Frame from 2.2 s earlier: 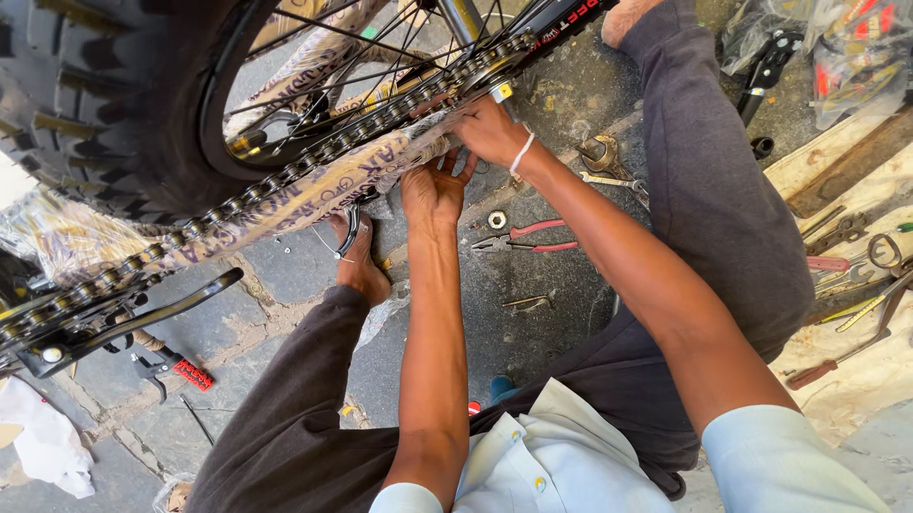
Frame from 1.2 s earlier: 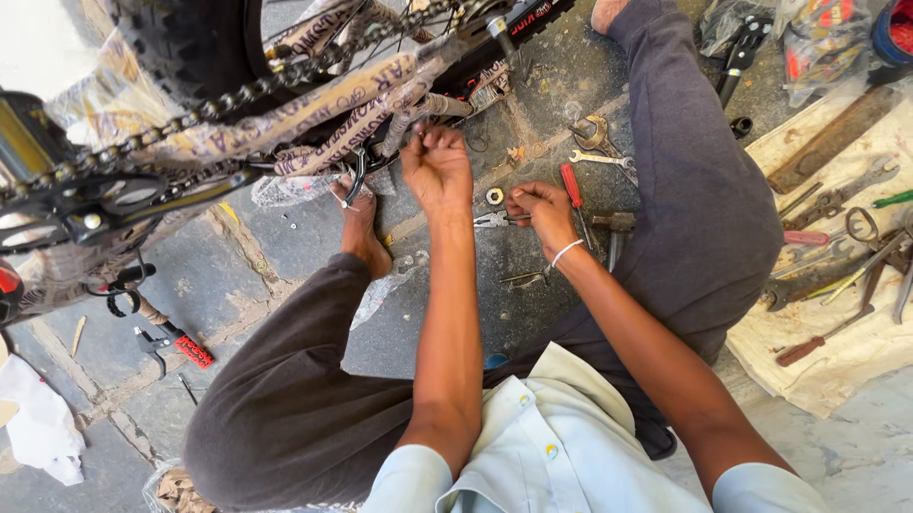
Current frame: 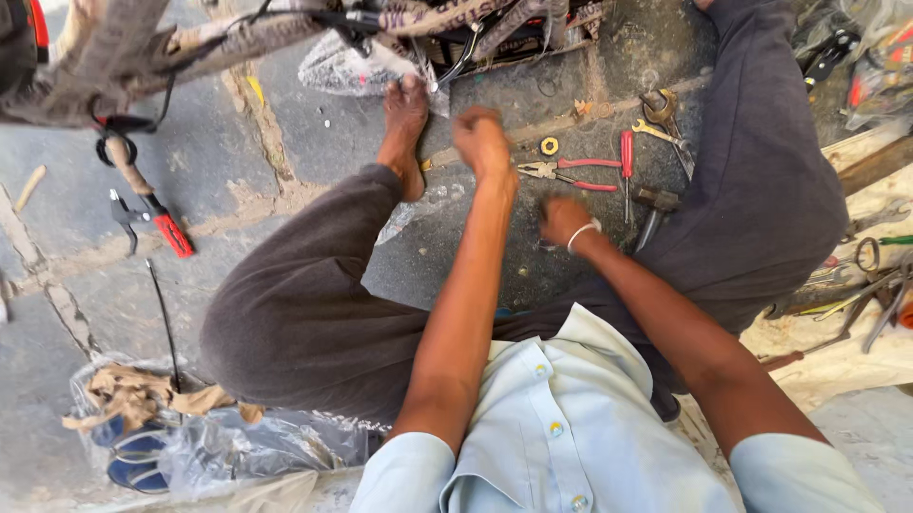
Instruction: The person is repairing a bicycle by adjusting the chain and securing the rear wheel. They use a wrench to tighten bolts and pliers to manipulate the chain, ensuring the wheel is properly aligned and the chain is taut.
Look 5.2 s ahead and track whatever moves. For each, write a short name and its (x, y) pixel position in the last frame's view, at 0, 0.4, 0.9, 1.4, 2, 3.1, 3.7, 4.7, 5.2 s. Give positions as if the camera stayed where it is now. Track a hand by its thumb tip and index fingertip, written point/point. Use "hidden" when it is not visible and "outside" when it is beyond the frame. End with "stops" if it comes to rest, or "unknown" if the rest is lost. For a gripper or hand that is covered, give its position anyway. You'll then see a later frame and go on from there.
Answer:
metal hex key: hidden (542, 32) (504, 2) (449, 14) hidden (499, 37) (482, 17) (525, 183) (537, 230)
curved bicycle brake caliper: (462, 60) (463, 58) (467, 62) (477, 59) hidden (464, 69) (460, 60) (466, 90) (469, 76)
left hand: (487, 111)/(480, 105) (450, 81)/(447, 74) (480, 52)/(496, 49) (486, 39)/(480, 24) (471, 48)/(490, 26) (426, 107)/(451, 83) (432, 90)/(450, 28) (462, 58)/(473, 35) (463, 47)/(461, 19)
right hand: (549, 215)/(550, 204) (530, 36)/(538, 33) (506, 12)/(516, 11) (483, 15)/(494, 14) (485, 72)/(461, 49) (517, 46)/(504, 68) (511, 48)/(512, 66) (485, 77)/(495, 89) (529, 176)/(537, 183)

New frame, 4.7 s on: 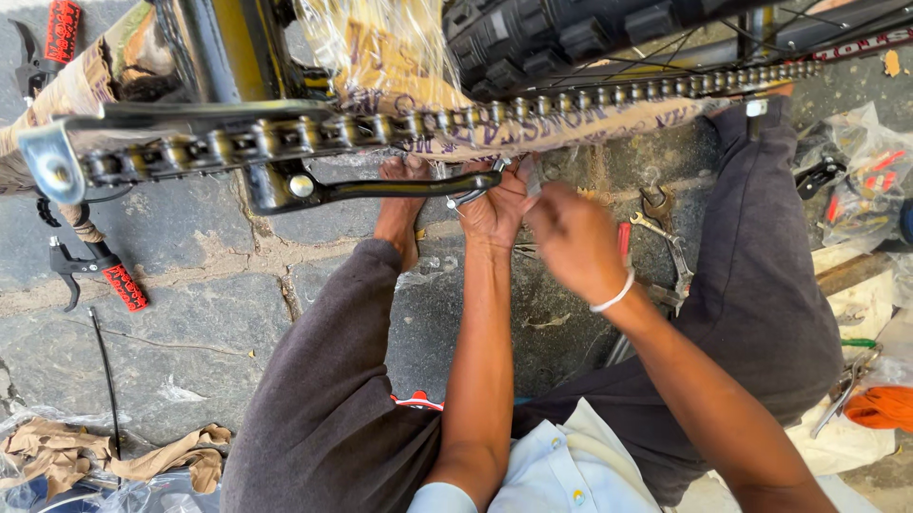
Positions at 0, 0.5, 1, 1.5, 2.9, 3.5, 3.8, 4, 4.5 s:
red-handled pliers: (528, 251) (528, 251) (550, 323) (362, 429) (403, 358) (412, 376) (388, 392) (437, 351) (482, 319)
metal hex key: (537, 312) (539, 341) (539, 341) (539, 341) (539, 341) (539, 341) (539, 341) (539, 341) hidden
curved bicycle brake caliper: (478, 190) (483, 181) (489, 179) (490, 169) (491, 163) (500, 171) (498, 168) (500, 170) (507, 176)
left hand: (479, 164)/(492, 139) (483, 157)/(483, 126) (489, 152)/(497, 121) (496, 145)/(497, 129) (490, 138)/(500, 120) (485, 139)/(499, 121) (487, 137)/(505, 122) (483, 134)/(501, 120) (488, 142)/(508, 125)
right hand: (512, 216)/(519, 224) (530, 269)/(535, 274) (568, 288)/(570, 274) (560, 324)/(553, 292) (531, 297)/(528, 276) (529, 309)/(525, 287) (519, 321)/(513, 295) (533, 312)/(527, 292) (545, 305)/(541, 282)

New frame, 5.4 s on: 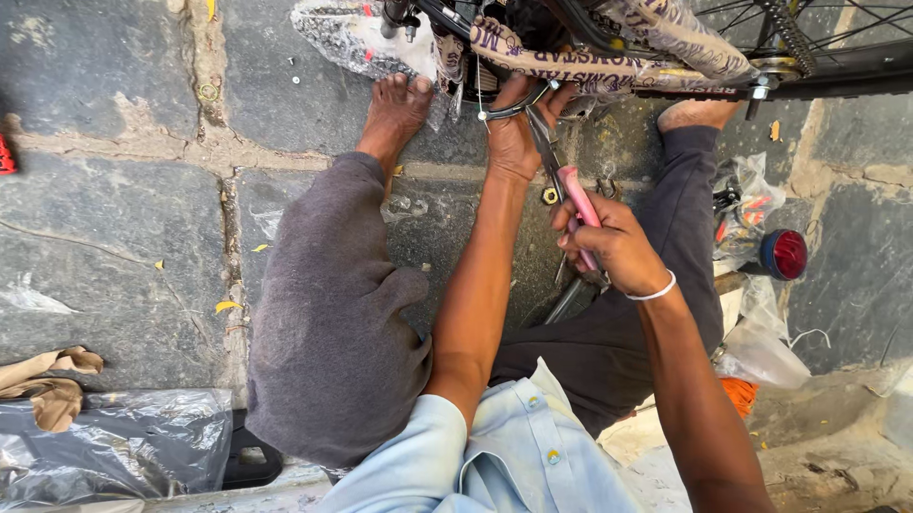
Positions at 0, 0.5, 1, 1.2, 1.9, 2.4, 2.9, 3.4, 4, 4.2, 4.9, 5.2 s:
red-handled pliers: (565, 174) (571, 158) (542, 222) (523, 225) (523, 225) (523, 225) (523, 225) (523, 225) (523, 225) (523, 225) (533, 231) (583, 210)
small silver open-ended wrench: (599, 214) (599, 214) (599, 214) (599, 214) (599, 214) (599, 214) (599, 214) (600, 213) (583, 228) stops
left hand: (518, 83)/(535, 70) (521, 79)/(529, 67) (525, 80)/(531, 74) (522, 84)/(533, 77) (524, 83)/(534, 78) (524, 82)/(534, 74) (532, 81)/(535, 71) (524, 85)/(533, 64) (524, 74)/(541, 60) (522, 79)/(536, 62) (523, 78)/(537, 73) (536, 76)/(549, 68)
right hand: (563, 243)/(557, 229) (591, 204)/(553, 186) (533, 241)/(541, 234) (553, 141)/(565, 129) (548, 86)/(557, 92) (549, 79)/(556, 88) (622, 194)/(630, 196) (584, 237)/(598, 230) (591, 234)/(599, 229) (578, 233)/(581, 231) (520, 243)/(525, 233) (569, 253)/(584, 234)

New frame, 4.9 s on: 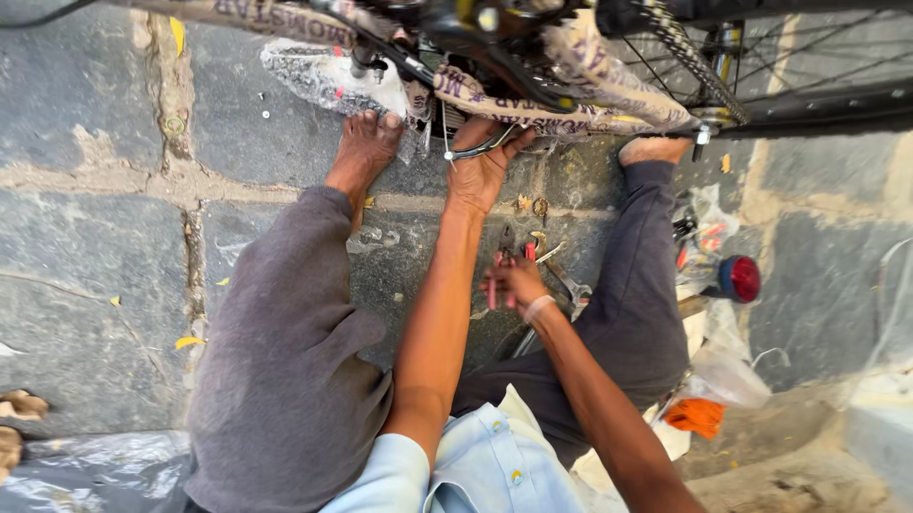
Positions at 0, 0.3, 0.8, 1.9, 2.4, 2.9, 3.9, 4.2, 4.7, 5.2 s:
red-handled pliers: (504, 264) (553, 244) hidden (477, 283) stops
metal hex key: (497, 313) (497, 313) (497, 313) (497, 313) (497, 313) (497, 313) (540, 209) (581, 172) (575, 168) (605, 174)
curved bicycle brake caliper: (479, 147) (489, 144) (494, 141) (462, 154) (455, 142) (445, 142) (440, 140) (445, 140) hidden hidden
left hand: (488, 121)/(502, 116) (501, 119)/(514, 112) (506, 113)/(509, 102) (472, 138)/(482, 135) (454, 128)/(465, 134) (470, 130)/(474, 125) (481, 125)/(476, 91) (487, 124)/(484, 91) (461, 119)/(465, 121) (485, 122)/(486, 103)
right hand: (491, 275)/(496, 265) (536, 289)/(550, 269) (497, 288)/(498, 281) (521, 134)/(519, 138) (514, 134)/(516, 135) (516, 137)/(517, 136) (507, 230)/(503, 236) (531, 182)/(521, 182) (516, 170)/(509, 172) (558, 187)/(531, 187)

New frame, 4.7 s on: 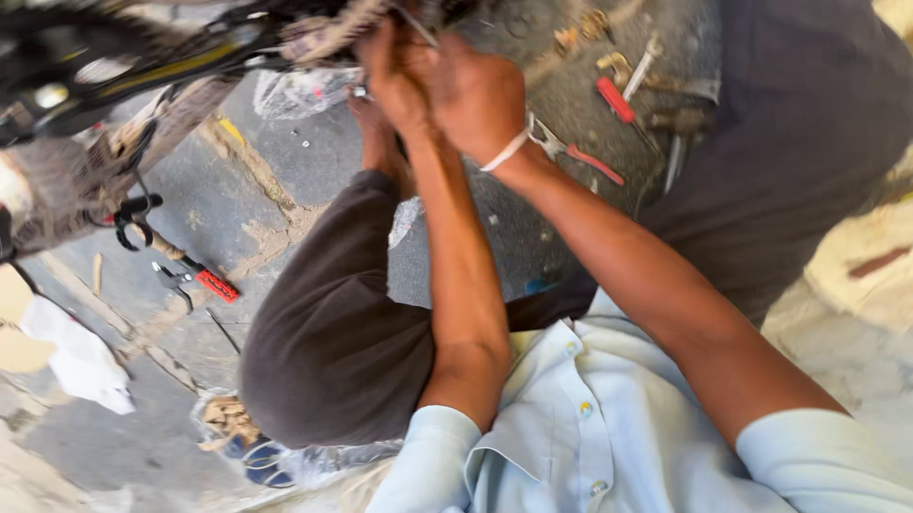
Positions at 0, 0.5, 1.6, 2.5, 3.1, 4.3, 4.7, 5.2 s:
metal hex key: (418, 29) (420, 22) (422, 41) (425, 46) (424, 49) (396, 56) (385, 44) (384, 57)
curved bicycle brake caliper: hidden hidden (364, 83) hidden hidden (387, 78) (388, 70) (384, 67)
left hand: (388, 29)/(397, 25) (379, 27)/(370, 5) (380, 26)/(369, 11) (417, 60)/(409, 62) (470, 64)/(460, 88) (397, 24)/(389, 9) (400, 18)/(397, 6) (401, 21)/(387, 3)
right hand: (420, 59)/(431, 58) (450, 49)/(448, 62) (422, 81)/(448, 83) (451, 72)/(463, 54) (444, 71)/(454, 47) (434, 70)/(441, 39) (431, 52)/(434, 49) (424, 82)/(457, 68)

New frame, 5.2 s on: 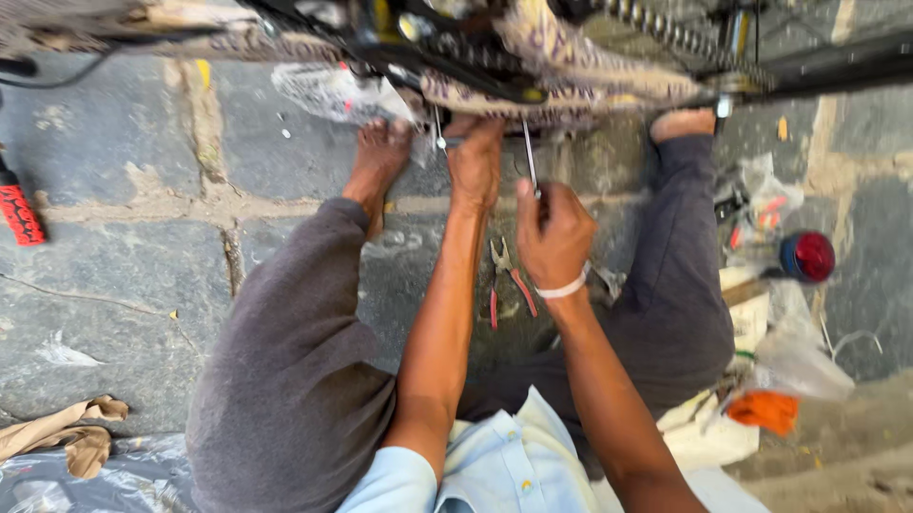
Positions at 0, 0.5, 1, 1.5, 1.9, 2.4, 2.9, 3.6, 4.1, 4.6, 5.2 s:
metal hex key: (531, 157) (529, 166) (527, 155) (529, 154) (526, 149) (574, 192) hidden hidden hidden hidden hidden
curved bicycle brake caliper: (454, 141) (454, 142) (455, 140) (454, 134) (454, 135) (464, 149) (483, 140) stops
fat-tyre bicycle wheel with sprocket: (735, 46) (735, 46) (735, 46) (735, 46) (735, 46) (735, 46) (743, 48) (812, 177) (812, 177) (812, 177) hidden
left hand: (494, 122)/(493, 105) (494, 118)/(497, 105) (494, 122)/(496, 108) (493, 119)/(498, 106) (494, 118)/(499, 111) (501, 126)/(498, 116) (544, 232)/(538, 227) (478, 271)/(475, 264) (536, 87)/(541, 67) (270, 94)/(253, 55) (280, 148)/(242, 97)
right hand: (524, 185)/(537, 188) (530, 193)/(544, 205) (534, 185)/(507, 212) (519, 173)/(522, 179) (516, 175)/(511, 181) (541, 218)/(570, 196) (764, 155)/(782, 137) (511, 277)/(518, 271) (500, 300)/(504, 285) (572, 248)/(569, 249) (614, 254)/(613, 248)

